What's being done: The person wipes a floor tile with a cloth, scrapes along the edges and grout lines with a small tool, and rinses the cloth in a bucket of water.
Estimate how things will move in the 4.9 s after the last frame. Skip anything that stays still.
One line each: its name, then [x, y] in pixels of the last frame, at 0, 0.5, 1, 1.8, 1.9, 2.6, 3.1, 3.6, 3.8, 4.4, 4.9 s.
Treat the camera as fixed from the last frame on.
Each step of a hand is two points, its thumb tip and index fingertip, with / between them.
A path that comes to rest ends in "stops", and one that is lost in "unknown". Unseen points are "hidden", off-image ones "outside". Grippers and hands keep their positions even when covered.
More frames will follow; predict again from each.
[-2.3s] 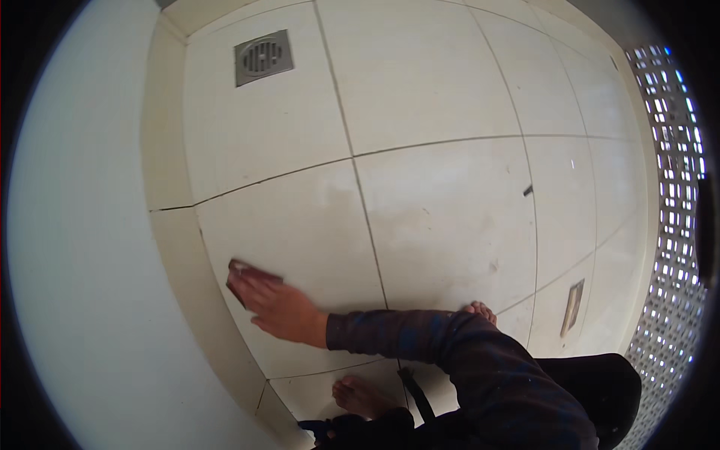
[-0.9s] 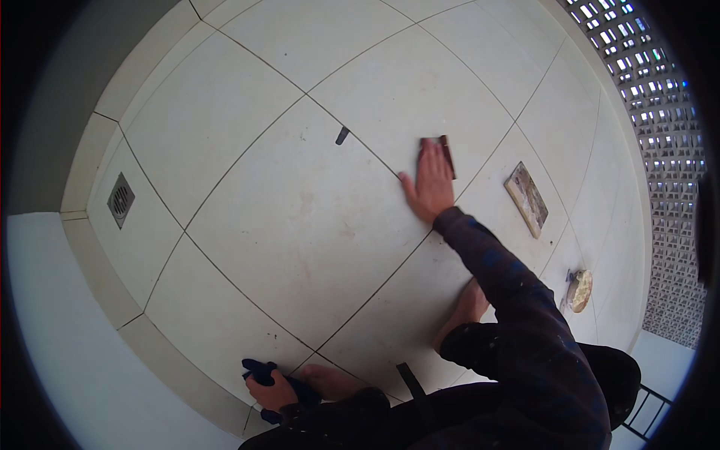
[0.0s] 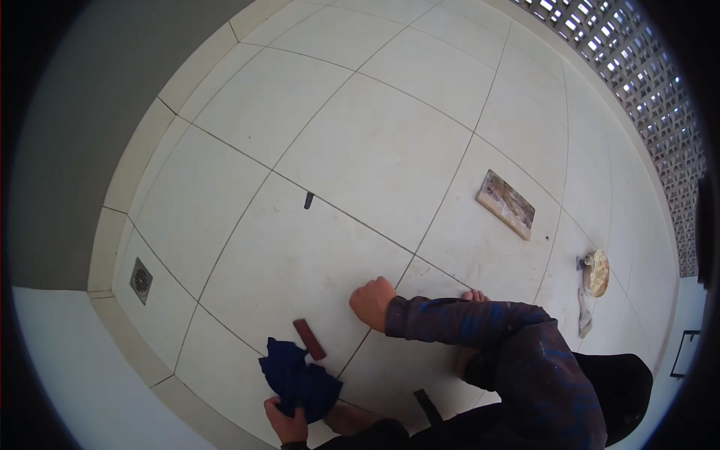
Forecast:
reddish-brown sandpaper: [309, 339] [309, 339] [323, 351] [448, 277] [448, 277] [448, 277] [448, 277] hidden hidden hidden [455, 256]
dark blue cloth: [300, 380] [300, 399] [301, 405] [292, 342] [320, 317] [248, 265] [276, 417] [210, 281] [194, 332] [287, 427] [260, 437]
left hand: [295, 404]/[280, 402] [280, 416]/[269, 414] [290, 432]/[274, 425] [293, 418]/[274, 405] [325, 406]/[318, 391] [298, 285]/[280, 267] [332, 430]/[313, 427] [249, 299]/[228, 281] [224, 338]/[206, 331] [338, 442]/[322, 448] [291, 433]/[281, 429]
right hand: [351, 309]/[357, 308] [360, 287]/[352, 279] [332, 349]/[315, 348] [364, 294]/[358, 283] [395, 256]/[380, 238] [231, 234]/[220, 204] [265, 413]/[240, 396] [191, 230]/[185, 201] [164, 310]/[147, 291] [301, 269]/[292, 267] [456, 255]/[442, 243]

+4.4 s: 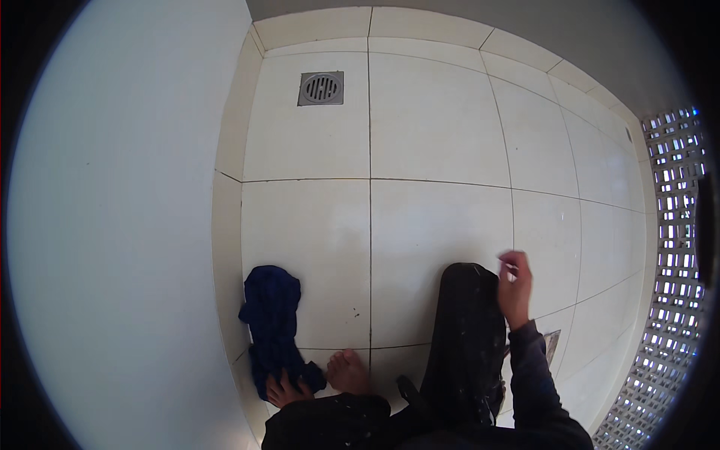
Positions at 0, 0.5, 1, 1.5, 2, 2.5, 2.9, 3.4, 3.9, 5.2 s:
reddish-brown sandpaper: hidden [522, 357] [400, 262] [394, 259] [388, 255] [383, 252] [395, 243] [410, 232] [426, 220] [358, 256]
left hand: [299, 379]/[280, 370] [314, 354]/[313, 346] [317, 287]/[315, 276] [279, 298]/[278, 292] stops
right hand: [488, 276]/[486, 267] [521, 356]/[526, 343] [398, 258]/[407, 243] [395, 217]/[394, 212] [403, 222]/[401, 216] [389, 244]/[385, 239] [392, 248]/[389, 247] [363, 220]/[356, 215] [413, 214]/[432, 205] [361, 244]/[366, 246]

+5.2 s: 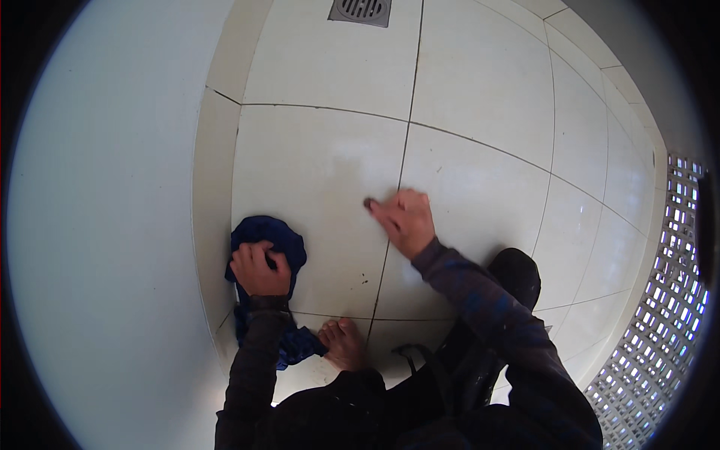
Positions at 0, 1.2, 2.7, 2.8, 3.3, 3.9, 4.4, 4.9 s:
reddish-brown sandpaper: [376, 209] [407, 184] [407, 184] [416, 157] [394, 249] [418, 164] [395, 271] [409, 245]
right hand: [380, 195]/[386, 198] [400, 181]/[403, 180] [403, 173]/[406, 171] [407, 151]/[411, 149] [388, 237]/[393, 230] [404, 166]/[408, 164] [384, 274]/[393, 264] [403, 259]/[418, 244]

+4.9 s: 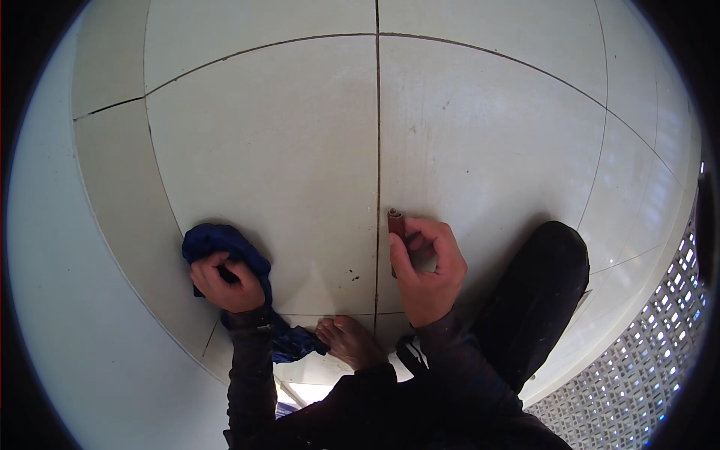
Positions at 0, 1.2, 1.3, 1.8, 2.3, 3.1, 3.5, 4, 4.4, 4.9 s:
reddish-brown sandpaper: [397, 236] [275, 260] [275, 260] [275, 260] [275, 260] [283, 234] [199, 264] [296, 307] hidden hidden
dark blue cloth: [236, 287] [234, 313] [234, 313] [234, 313] [234, 313] [234, 313] [240, 310] [254, 319] [271, 315] [294, 268]
wide metal scraper with wooden grip: [583, 300] [614, 248] [536, 199] [419, 124] [399, 247] [394, 324] [399, 334] [397, 361] [436, 356] [536, 263]
left hand: [226, 261]/[224, 256] [383, 262]/[358, 216] [454, 274]/[437, 219] [423, 196]/[406, 137] [403, 297]/[397, 276] [288, 233]/[275, 210] [223, 241]/[198, 228] [306, 286]/[288, 279] [356, 298]/[355, 290] [418, 209]/[427, 200]
right hand: [397, 244]/[415, 222] [633, 188]/[672, 119] [540, 117]/outside [425, 70]/outside [396, 247]/[419, 155] [401, 311]/[423, 251] [408, 314]/[429, 253] [405, 346]/[425, 290] [467, 322]/[527, 266] [557, 252]/[616, 214]

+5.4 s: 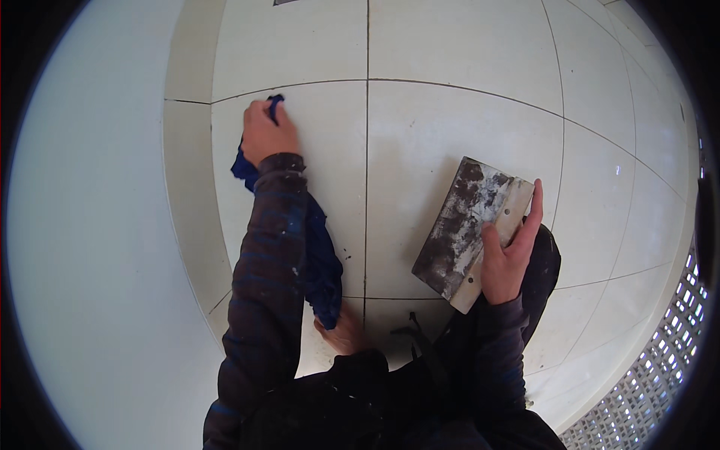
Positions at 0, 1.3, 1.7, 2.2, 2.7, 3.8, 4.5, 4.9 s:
reddish-brown sandpaper: hidden [296, 299] [292, 298] [296, 296] [344, 310] hidden [424, 332] [420, 262]
dark blue cloth: [313, 236] [347, 335] [345, 336] [348, 335] [360, 336] [340, 233] [312, 329] [312, 329]
wide metal scraper with wooden grip: [472, 234] [479, 239] [475, 278] [480, 226] [464, 294] [543, 334] [563, 359] [563, 359]
left hand: [278, 104]/[268, 107] [309, 285]/[299, 277] [306, 285]/[295, 276] [310, 283]/[297, 274] [359, 300]/[352, 290] [382, 107]/[371, 95] [458, 338]/[453, 328] [359, 256]/[338, 235]
right hand: [492, 227]/[537, 181] [482, 182]/[520, 118] [479, 230]/[514, 162] [483, 168]/[522, 99] [470, 270]/[500, 200] [552, 336]/[546, 344] [432, 353]/[437, 323] [440, 271]/[437, 253]

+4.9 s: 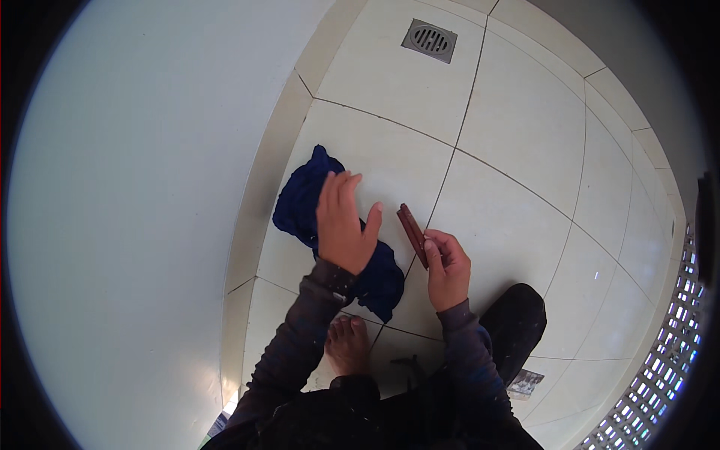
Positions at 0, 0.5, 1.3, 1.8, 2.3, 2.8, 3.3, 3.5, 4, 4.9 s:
reddish-brown sandpaper: [413, 235] [420, 241] [387, 257] [397, 239] [424, 167] [382, 201] [368, 156] [389, 165] [313, 186] [326, 131]
dark blue cloth: [321, 231] [325, 287] [305, 291] [305, 291] [330, 287] [316, 287] [310, 291] [310, 287] [293, 293] [295, 291]
left hand: [373, 201]/[363, 183] [294, 291]/[288, 283] [386, 270]/[385, 251] [392, 277]/[398, 257] [324, 259]/[327, 250] [313, 256]/[317, 252] [318, 260]/[322, 256] [319, 260]/[323, 255] [314, 269]/[314, 262] [320, 274]/[314, 268]
right hand: [426, 243]/[427, 232] [418, 251]/[420, 229] [404, 263]/[398, 259] [394, 240]/[393, 225] [383, 196]/[411, 159] [341, 242]/[365, 199] [330, 190]/[355, 152] [354, 202]/[373, 161] [295, 233]/[297, 189] [298, 161]/[312, 118]

